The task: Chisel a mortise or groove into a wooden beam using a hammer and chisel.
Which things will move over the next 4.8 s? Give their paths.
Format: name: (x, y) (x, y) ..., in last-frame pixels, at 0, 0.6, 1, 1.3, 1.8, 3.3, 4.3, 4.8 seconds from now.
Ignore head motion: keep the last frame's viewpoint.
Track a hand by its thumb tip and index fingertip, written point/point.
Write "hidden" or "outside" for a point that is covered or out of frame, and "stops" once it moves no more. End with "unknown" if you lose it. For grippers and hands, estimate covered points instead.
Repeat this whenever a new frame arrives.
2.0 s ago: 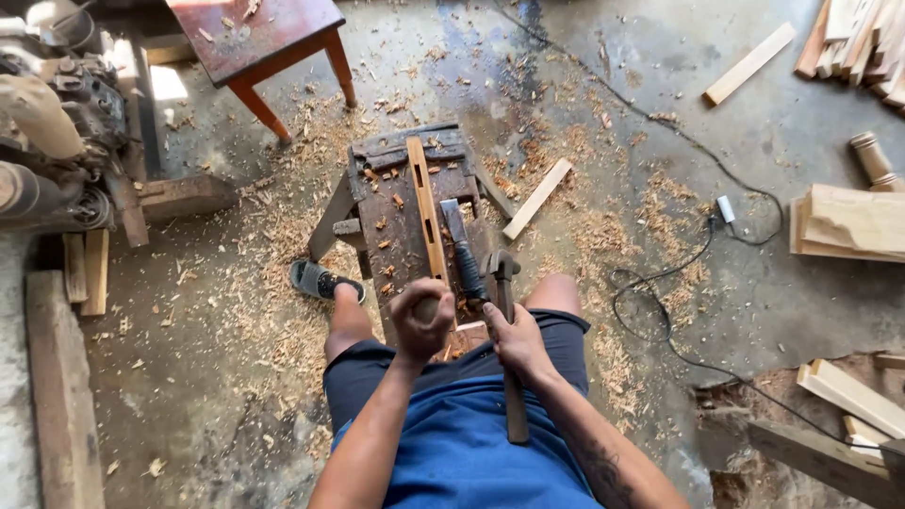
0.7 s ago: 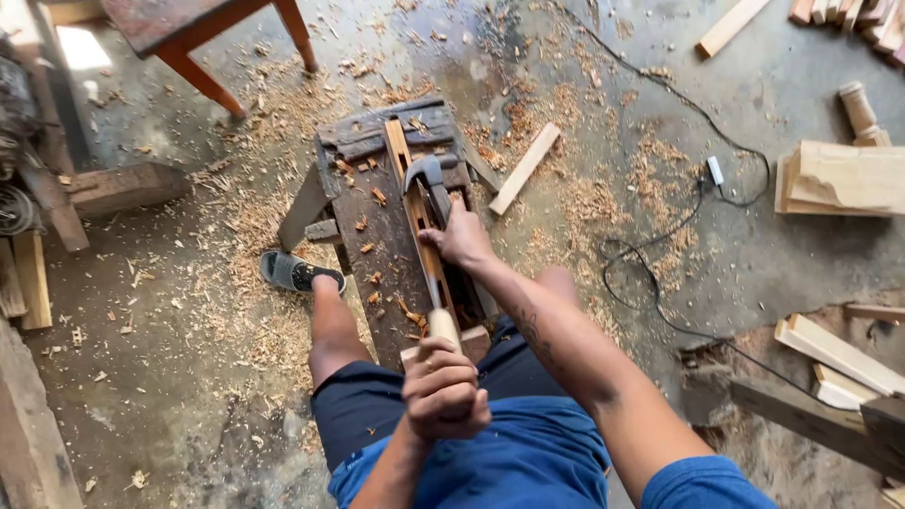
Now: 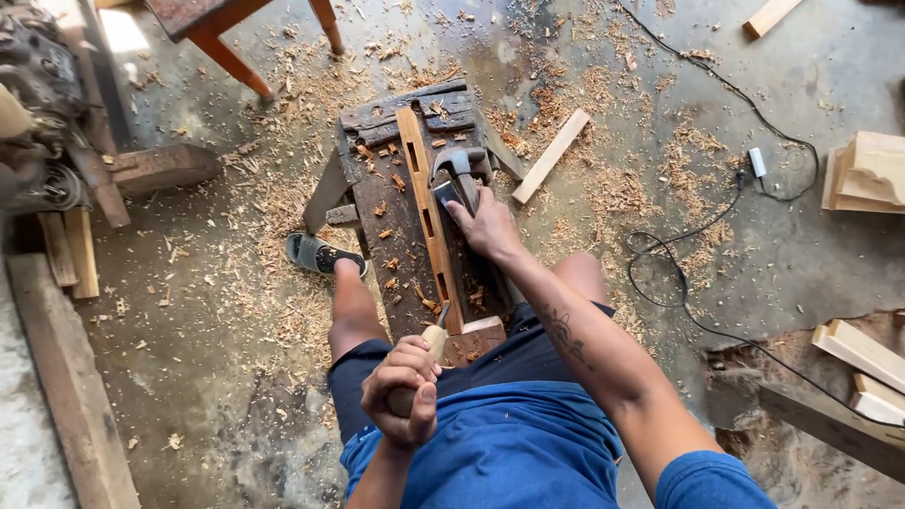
wide chisel with black handle: (455, 208) (458, 212) (468, 224) stops
narrow chisel with pale wooden handle: (431, 346) (436, 378) (524, 363) (533, 381) (528, 392) (487, 357) (515, 345) (488, 352)
wooden beam with mortise slots: (428, 219) (428, 219) (428, 219) (422, 239) (436, 252) (427, 245) (431, 250) (437, 256)
left hand: (432, 384)/(421, 382) (452, 437)/(434, 421) (468, 349)/(441, 329) (451, 306)/(425, 296) (470, 285)/(429, 285) (421, 265)/(457, 269) (423, 271)/(456, 273) (427, 273)/(460, 274)
right hand: (444, 206)/(478, 201) (465, 223)/(483, 210) (516, 363)/(503, 344) (527, 386)/(517, 367) (533, 437)/(542, 363) (493, 389)/(487, 346) (513, 386)/(530, 332) (506, 390)/(494, 337)

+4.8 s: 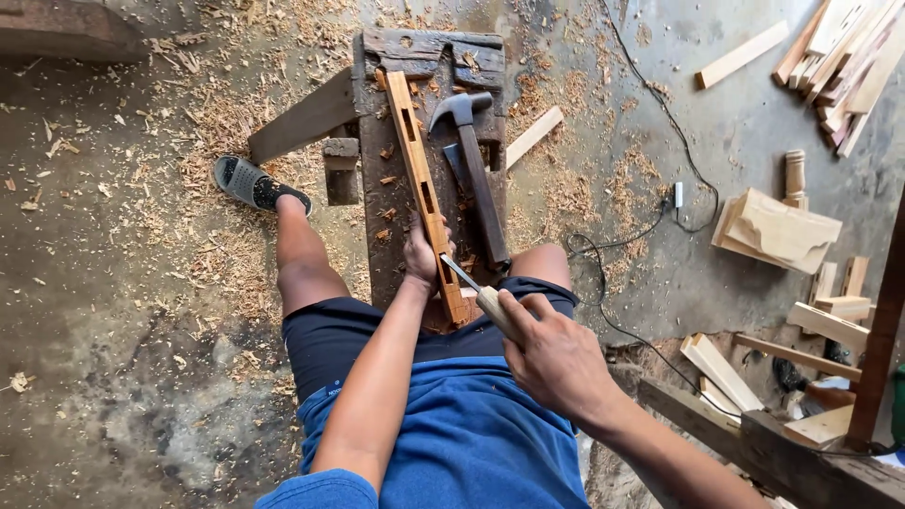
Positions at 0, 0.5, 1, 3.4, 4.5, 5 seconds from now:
narrow chisel with pale wooden handle: (492, 303) (463, 257) (436, 210) (284, 215) (533, 280) (537, 288)
wooden beam with mortise slots: (426, 195) (426, 195) (425, 210) (536, 136) (433, 173) (443, 185)
left hand: (409, 211)/(443, 220) (409, 216)/(443, 224) (409, 221)/(443, 227) (296, 210)/(304, 219) (491, 297)/(442, 253) (493, 304)/(453, 263)
right hand: (506, 342)/(500, 288) (455, 232)/(491, 254) (368, 81)/(403, 118) (467, 253)/(485, 220) (602, 291)/(573, 274) (551, 289)/(527, 275)

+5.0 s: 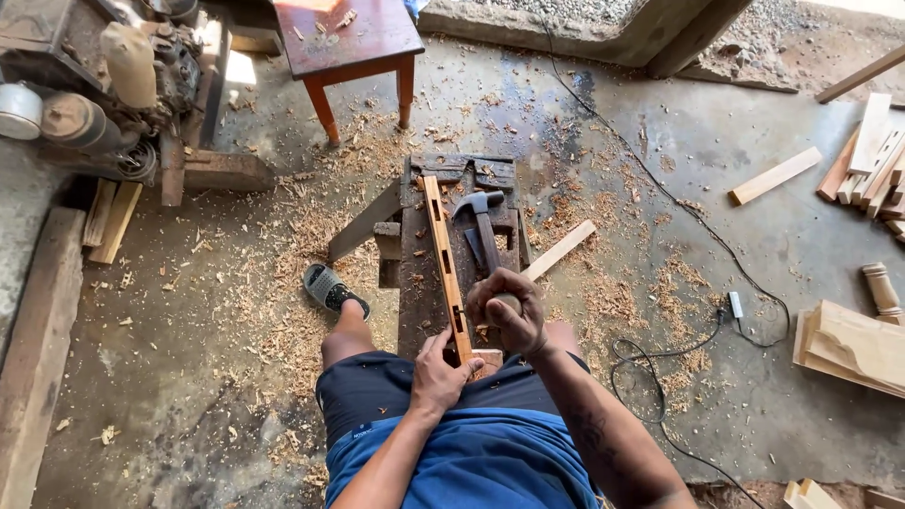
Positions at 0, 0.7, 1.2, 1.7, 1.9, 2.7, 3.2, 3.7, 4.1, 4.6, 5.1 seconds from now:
narrow chisel with pale wooden handle: (488, 310) (469, 294) (438, 244) (473, 238) (515, 262) (540, 330) (498, 302) (476, 278) (469, 273) (477, 334) (469, 362)
left hand: (483, 363)/(450, 327) (480, 358)/(448, 324) (475, 355)/(440, 326) (476, 356)/(444, 326) (473, 355)/(442, 322) (452, 299)/(451, 302) (493, 363)/(440, 304) (495, 361)/(446, 305) (492, 360)/(443, 303) (488, 358)/(441, 305) (475, 348)/(442, 302)
right hand: (493, 304)/(484, 305) (455, 290)/(453, 295) (426, 180)/(425, 200) (475, 156)/(464, 187) (536, 196)/(515, 212) (570, 305)/(573, 286) (480, 287)/(509, 273) (452, 268)/(479, 254) (443, 263)/(470, 248) (454, 323)/(484, 317) (448, 398)/(471, 392)

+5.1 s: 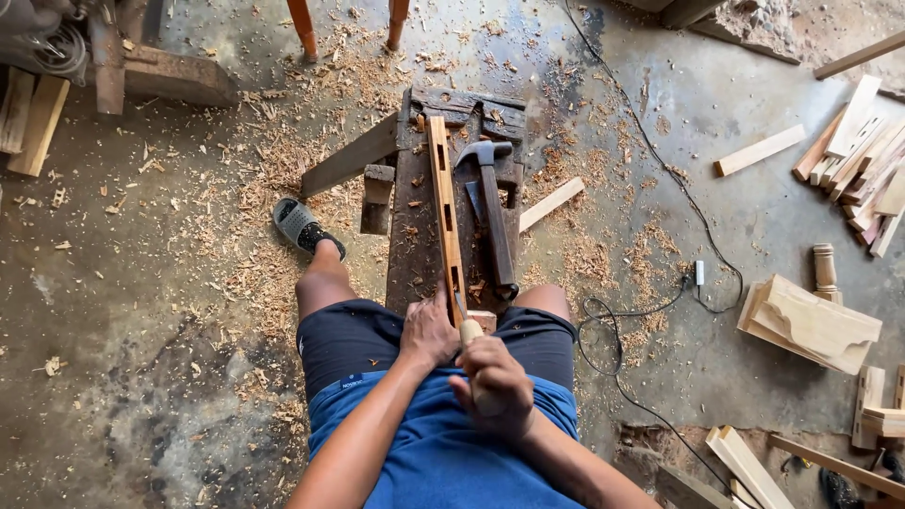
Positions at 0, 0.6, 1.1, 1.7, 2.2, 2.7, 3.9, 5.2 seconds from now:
narrow chisel with pale wooden handle: (472, 339) (472, 347) (520, 351) (522, 371) (502, 365) (502, 350) (530, 335) (486, 268)
left hand: (465, 316)/(434, 265) (452, 320)/(441, 270) (483, 337)/(442, 275) (487, 341)/(446, 285) (496, 334)/(444, 280) (493, 333)/(442, 280) (487, 327)/(445, 271) (485, 328)/(441, 270)
right hand: (446, 375)/(473, 372) (439, 398)/(470, 396) (497, 370)/(515, 345) (537, 393)/(543, 382) (525, 381)/(510, 353) (521, 363)/(511, 339) (509, 373)/(541, 328) (491, 269)/(510, 269)

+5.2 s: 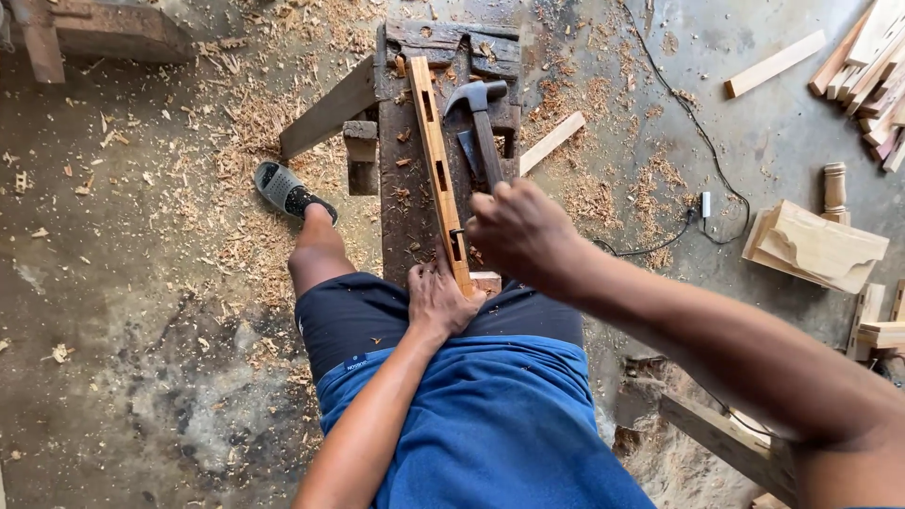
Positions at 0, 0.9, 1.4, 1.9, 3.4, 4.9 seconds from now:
narrow chisel with pale wooden handle: (477, 230) (519, 180) (486, 244) (451, 236) (469, 247) (472, 237)
right hand: (482, 232)/(503, 230) (536, 213)/(566, 174) (492, 251)/(494, 240) (445, 223)/(466, 223) (471, 224)/(484, 224) (480, 248)/(478, 241)

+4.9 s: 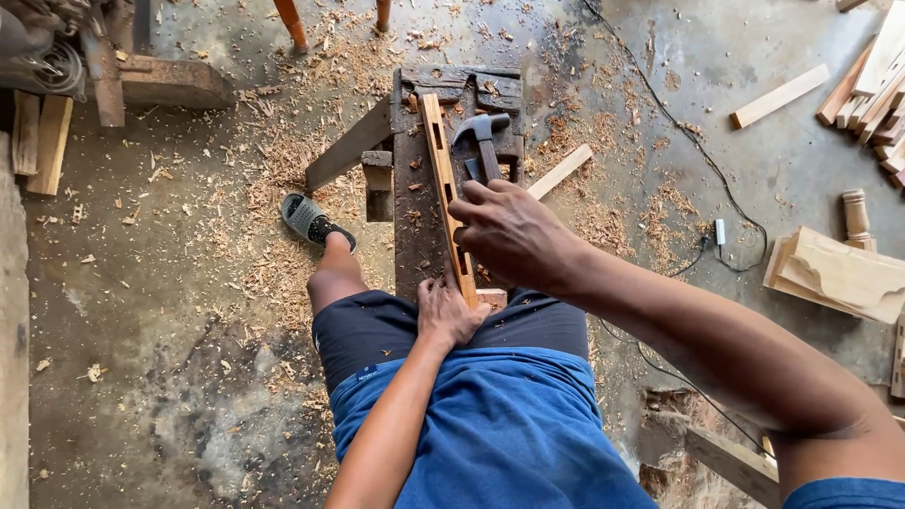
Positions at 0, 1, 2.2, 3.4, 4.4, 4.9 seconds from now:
narrow chisel with pale wooden handle: (468, 243) (466, 211) (519, 323) (543, 298) (557, 322) (519, 277)
left hand: (490, 308)/(440, 249) (485, 303)/(440, 245) (491, 306)/(442, 249) (474, 300)/(435, 247) (449, 238)/(442, 243) (480, 291)/(452, 256)
right hand: (476, 254)/(474, 247) (452, 206)/(469, 192) (532, 348)/(524, 322) (569, 317)/(533, 282) (558, 336)/(567, 304) (519, 295)/(526, 278)

